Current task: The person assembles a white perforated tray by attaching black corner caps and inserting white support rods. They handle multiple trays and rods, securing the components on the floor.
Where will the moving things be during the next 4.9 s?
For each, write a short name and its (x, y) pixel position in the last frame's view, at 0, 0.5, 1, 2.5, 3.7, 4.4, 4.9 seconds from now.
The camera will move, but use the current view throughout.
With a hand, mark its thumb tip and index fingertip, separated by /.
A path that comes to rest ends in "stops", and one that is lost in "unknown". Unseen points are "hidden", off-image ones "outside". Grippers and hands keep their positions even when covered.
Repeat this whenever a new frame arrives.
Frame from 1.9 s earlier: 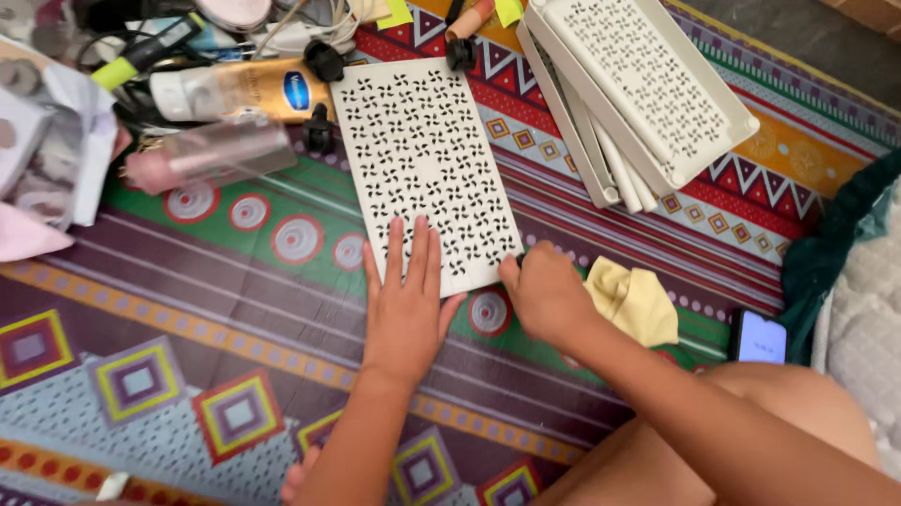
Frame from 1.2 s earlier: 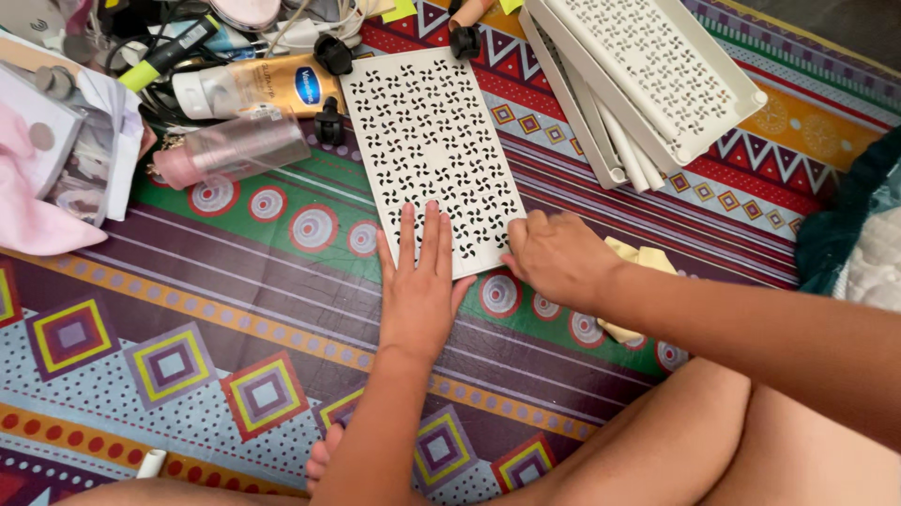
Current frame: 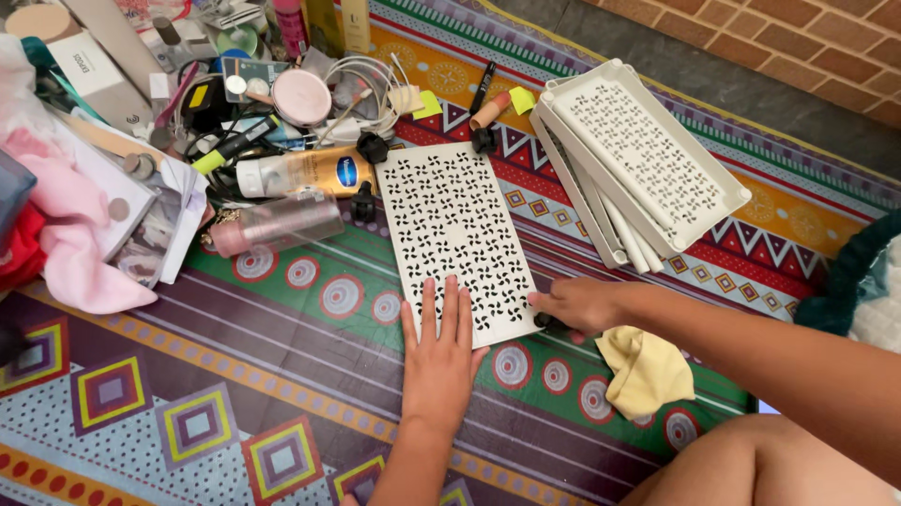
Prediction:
black caster wheel: (543, 318) (548, 317) (546, 295) (541, 320) hidden (550, 311) (558, 316)
left hand: (486, 350)/(463, 289) (487, 349)/(464, 288) (488, 347)/(464, 285) (489, 340)/(465, 284) (471, 354)/(478, 313) stops
right hand: (535, 304)/(563, 324) (537, 339)/(552, 305) (532, 316)/(549, 309) (555, 340)/(531, 312) (573, 321)/(549, 311) (558, 331)/(542, 301) (550, 341)/(551, 300)

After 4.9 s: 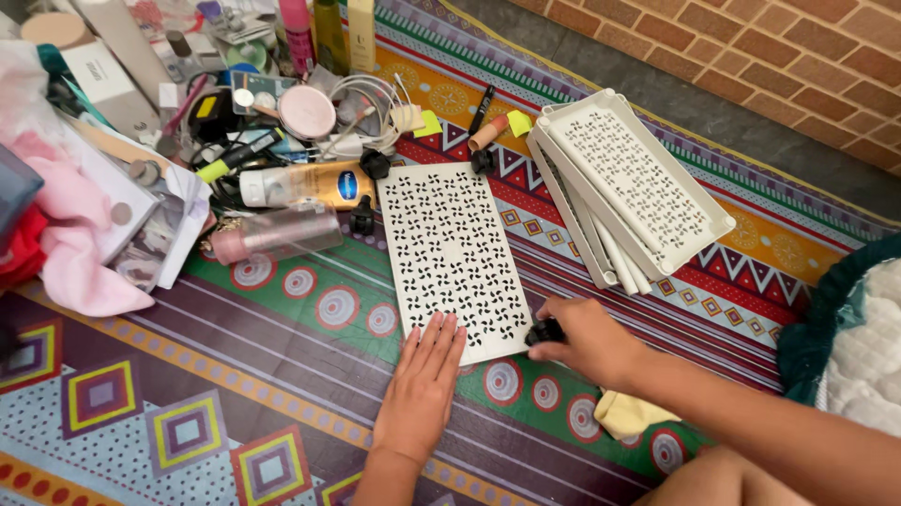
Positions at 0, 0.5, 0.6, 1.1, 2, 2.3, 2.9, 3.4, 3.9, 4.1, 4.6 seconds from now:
right hand: (536, 357)/(539, 317) (549, 359)/(540, 330) (538, 360)/(540, 332) (559, 363)/(509, 329) (543, 351)/(523, 314) (558, 342)/(535, 329) (546, 342)/(545, 310) (541, 359)/(531, 309) (536, 358)/(544, 332) (512, 344)/(542, 331) (544, 371)/(514, 330)

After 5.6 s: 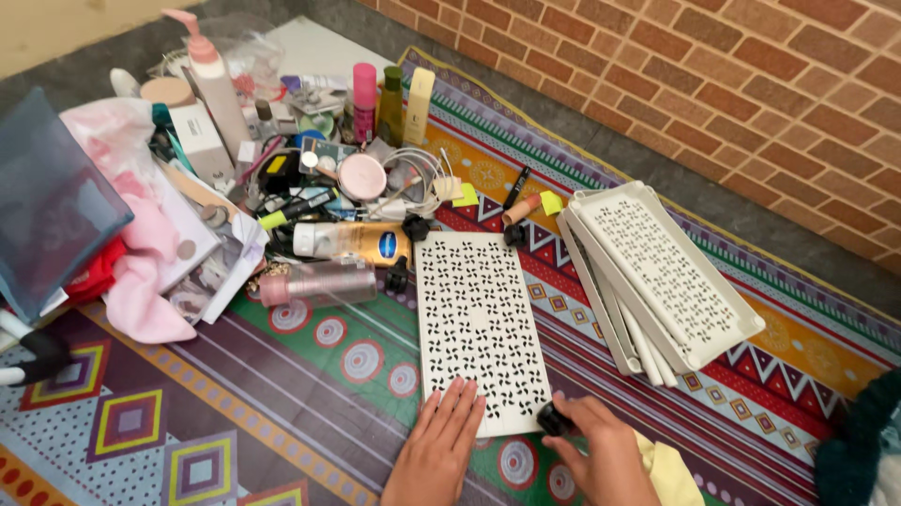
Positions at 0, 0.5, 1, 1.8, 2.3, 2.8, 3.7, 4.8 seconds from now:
white perforated tray: (479, 320) (478, 326) (476, 321) (473, 320) (549, 357) (500, 408) (448, 396) (485, 436)
black caster wheel: (555, 419) (548, 431) (550, 411) (544, 415) (677, 386) (593, 319) (533, 300) (600, 345)
black caster wheel: (397, 278) (397, 278) (397, 278) (397, 278) (397, 278) (397, 278) (468, 287) (614, 438)
left hand: (466, 439)/(478, 394) (470, 433)/(476, 407) (464, 432)/(474, 400) (453, 451)/(462, 397) (416, 410)/(385, 374) (349, 386)/(382, 396) (361, 423)/(360, 424) (631, 467)/(603, 408)
right hand: (546, 441)/(556, 393) (543, 459)/(541, 403) (534, 443)/(546, 413) (515, 434)/(557, 419) (684, 414)/(669, 394) (601, 341)/(586, 337) (487, 293)/(475, 270) (689, 496)/(697, 421)

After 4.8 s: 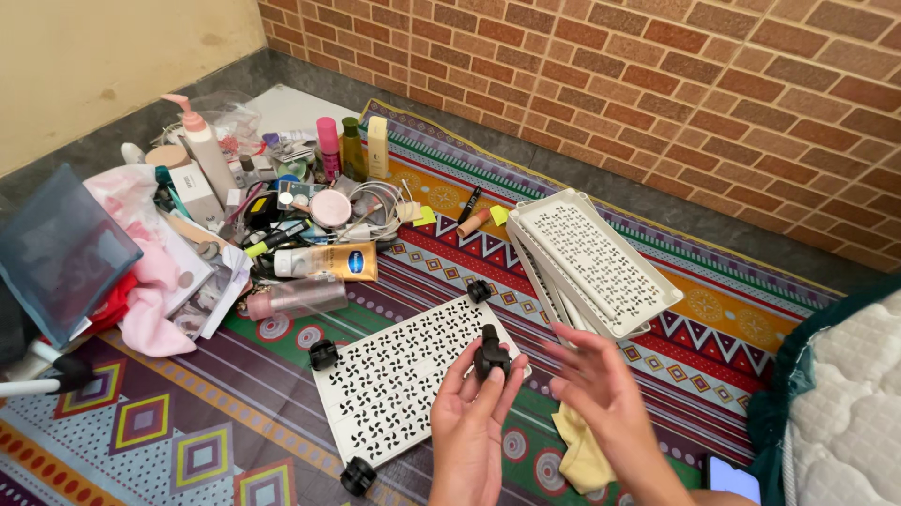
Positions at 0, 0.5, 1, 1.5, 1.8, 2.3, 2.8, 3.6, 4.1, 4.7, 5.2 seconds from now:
black caster wheel: (491, 357) (504, 369) (489, 359) (475, 356) (474, 368) (476, 362) (479, 374) hidden hidden (432, 365) (468, 368)
pale yellow cloth: (581, 448) (589, 370) (536, 356) (518, 388) (514, 419) (505, 430) (539, 475) (494, 418) (485, 423) (481, 466) (553, 449)
left hand: (495, 370)/(485, 338) (499, 383)/(493, 347) (480, 376)/(478, 349) (470, 374)/(470, 381) (461, 368)/(463, 377) (453, 362)/(467, 365) (453, 370)/(489, 365) (455, 385)/(456, 370) (455, 380)/(453, 370) (409, 362)/(418, 355) (447, 365)/(456, 348)
right hand: (551, 394)/(561, 344) (594, 356)/(585, 341) (542, 347)/(541, 330) (502, 400)/(505, 362) (504, 451)/(495, 424) (501, 457)/(476, 418) (520, 445)/(489, 430) (482, 425)/(475, 379) (481, 417)/(484, 379) (461, 476)/(452, 442) (521, 419)/(525, 386)

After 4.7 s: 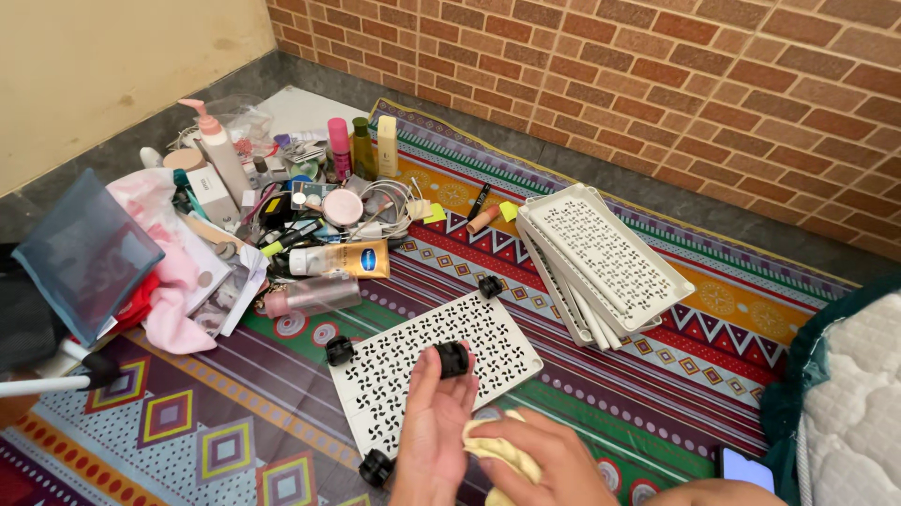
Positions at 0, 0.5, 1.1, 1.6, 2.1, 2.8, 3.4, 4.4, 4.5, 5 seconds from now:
black caster wheel: (450, 360) (486, 362) (531, 367) (546, 353) (540, 347) stops
pale yellow cloth: (503, 457) (573, 441) stops
left hand: (429, 357)/(438, 350) (467, 360)/(474, 343) (494, 380)/(468, 343) (476, 401)/(465, 354) stops
right hand: (483, 466)/(473, 434) (539, 412)/(542, 380) (540, 377)/(544, 354) (557, 369)/(540, 339) (553, 364)/(532, 346) (519, 365)/(535, 324) (543, 368)/(549, 347) (521, 347)/(546, 362) (521, 348)/(553, 352) (544, 365)/(533, 344)

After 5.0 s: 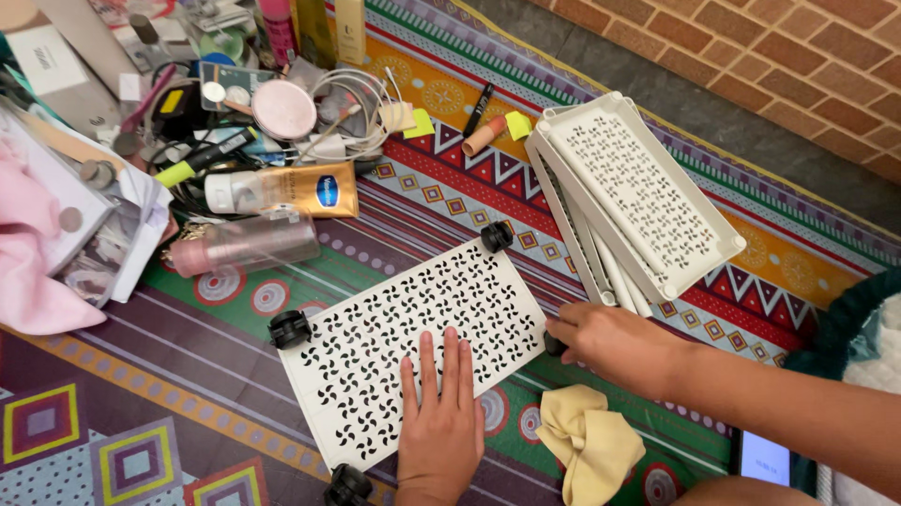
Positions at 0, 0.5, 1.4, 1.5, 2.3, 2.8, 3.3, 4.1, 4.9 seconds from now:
black caster wheel: (555, 342) (547, 335) (559, 327) (561, 323) (568, 339) (559, 348) (552, 330) (566, 330) (567, 346)
right hand: (568, 366)/(554, 336) (539, 323)/(571, 347) (558, 349)/(567, 324) (561, 345)/(580, 338) (552, 358)/(574, 339) (598, 360)/(563, 334) (531, 342)/(577, 321) (550, 346)/(550, 305) (590, 377)/(558, 326)

